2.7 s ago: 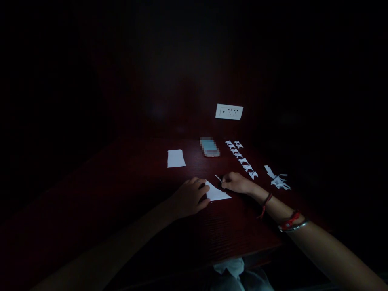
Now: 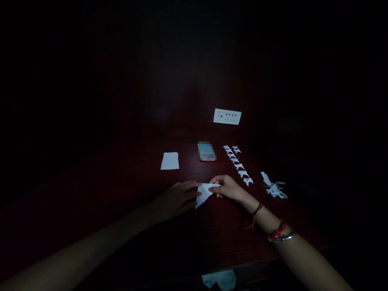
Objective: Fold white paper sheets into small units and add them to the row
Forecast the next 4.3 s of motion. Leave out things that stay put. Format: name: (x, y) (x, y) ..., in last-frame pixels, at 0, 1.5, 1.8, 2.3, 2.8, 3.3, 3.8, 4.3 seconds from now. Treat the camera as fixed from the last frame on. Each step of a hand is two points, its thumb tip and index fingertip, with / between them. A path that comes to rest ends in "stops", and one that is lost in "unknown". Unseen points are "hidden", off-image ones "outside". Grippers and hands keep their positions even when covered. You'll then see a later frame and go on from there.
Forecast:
white folded paper sheet: (204, 193) (204, 196) (206, 196) (211, 199) (209, 196) stops
left hand: (195, 203)/(203, 194) (194, 205)/(201, 194) (197, 211)/(203, 197) (202, 214)/(208, 201) (201, 210)/(207, 198) (196, 209)/(204, 198) (196, 209)/(204, 198) (196, 208)/(204, 202)
right hand: (210, 190)/(208, 187) (209, 192)/(207, 186) (210, 186)/(208, 182) (209, 187)/(207, 184) (207, 187)/(203, 188) (206, 193)/(200, 193) stops

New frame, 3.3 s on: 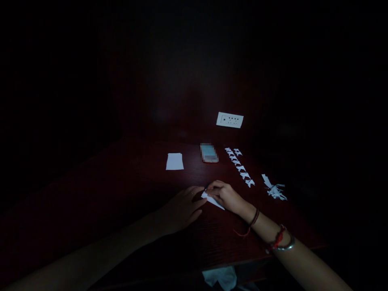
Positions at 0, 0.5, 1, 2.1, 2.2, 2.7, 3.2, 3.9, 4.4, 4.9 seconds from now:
right hand: (210, 195)/(204, 196) (209, 195)/(205, 196) (213, 196)/(207, 196) (216, 199)/(212, 199) (216, 199)/(213, 200) (216, 197)/(207, 194) (216, 196)/(210, 196) (217, 197)/(212, 197) (219, 196)/(216, 198) (220, 197)/(214, 197)

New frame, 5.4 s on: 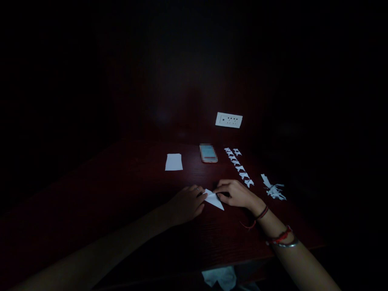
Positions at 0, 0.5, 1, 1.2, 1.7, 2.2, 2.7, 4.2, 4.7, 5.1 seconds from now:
white folded paper sheet: (212, 199) (206, 191) (211, 195) (211, 196) (210, 195) (209, 195) (210, 194) (209, 198) stops
left hand: (204, 205)/(210, 197) (205, 206)/(204, 197) (206, 212)/(211, 201) (203, 216)/(211, 206) (205, 214)/(211, 201) (205, 213)/(210, 200) (205, 212)/(211, 200) (203, 210)/(211, 196) stops
right hand: (221, 195)/(215, 195) (219, 196)/(216, 190) (217, 190)/(217, 187) (218, 189)/(219, 189) (215, 190)/(213, 187) (215, 191)/(213, 190) (216, 191)/(211, 188) (220, 201)/(211, 202) (219, 198)/(211, 199) (216, 197)/(210, 195)

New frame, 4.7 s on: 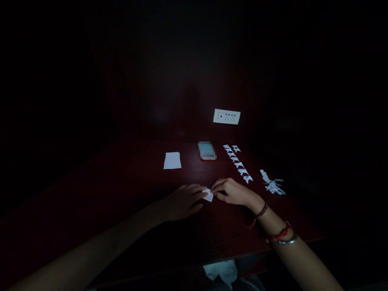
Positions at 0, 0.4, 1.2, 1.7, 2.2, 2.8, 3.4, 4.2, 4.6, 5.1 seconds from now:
white folded paper sheet: (208, 195) (208, 195) (206, 193) (203, 196) (204, 193) (204, 182) (204, 189) (203, 186) (204, 190) (204, 189)
left hand: (201, 207)/(209, 195) (202, 206)/(209, 195) (202, 205)/(209, 195) (199, 189)/(200, 193) (200, 189)/(202, 191) (197, 182)/(199, 186) (201, 186)/(202, 190) (196, 182)/(199, 182) (198, 192)/(203, 186) (198, 191)/(199, 188)
right hand: (217, 195)/(209, 196) (214, 194)/(208, 192) (213, 192)/(209, 188) (206, 191)/(208, 190) (208, 189)/(206, 191) (209, 182)/(207, 183) (206, 187)/(205, 189) (208, 186)/(208, 188) (207, 191)/(205, 183) (207, 197)/(207, 186)

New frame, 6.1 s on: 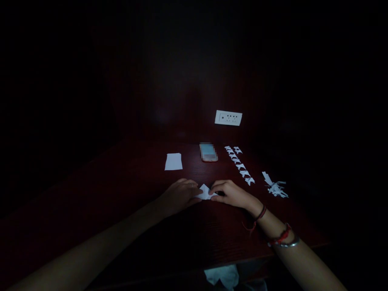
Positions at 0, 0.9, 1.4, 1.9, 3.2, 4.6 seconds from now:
white folded paper sheet: (205, 192) (205, 189) (208, 201) (207, 196) (207, 198) (205, 201)
left hand: (200, 200)/(204, 195) (196, 191)/(203, 188) (203, 200)/(211, 198) (202, 200)/(203, 183) (202, 200)/(205, 193) (201, 192)/(206, 180)
right hand: (213, 199)/(208, 197) (218, 187)/(208, 182) (215, 189)/(209, 186) (217, 186)/(212, 175) (213, 190)/(206, 175) (212, 194)/(206, 175)

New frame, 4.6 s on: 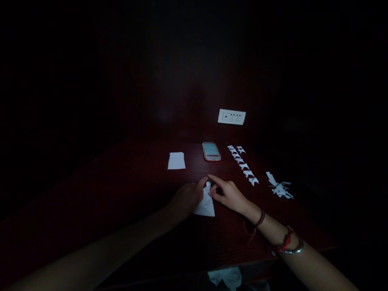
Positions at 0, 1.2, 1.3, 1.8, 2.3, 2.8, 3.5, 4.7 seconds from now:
white folded paper sheet: (206, 201) (204, 200) (204, 201) (205, 203) (205, 204) (205, 195) (207, 191) (205, 191)
left hand: (202, 192)/(207, 180) (197, 190)/(202, 190) (196, 190)/(201, 190) (200, 195)/(202, 192) (202, 194)/(201, 191) (199, 187)/(203, 186) (203, 188)/(206, 186) (204, 187)/(208, 188)
right hand: (213, 194)/(207, 175) (209, 200)/(205, 185) (209, 201)/(204, 187) (208, 201)/(204, 191) (209, 195)/(204, 196) (211, 190)/(209, 186) (210, 187)/(208, 185) (211, 187)/(209, 189)

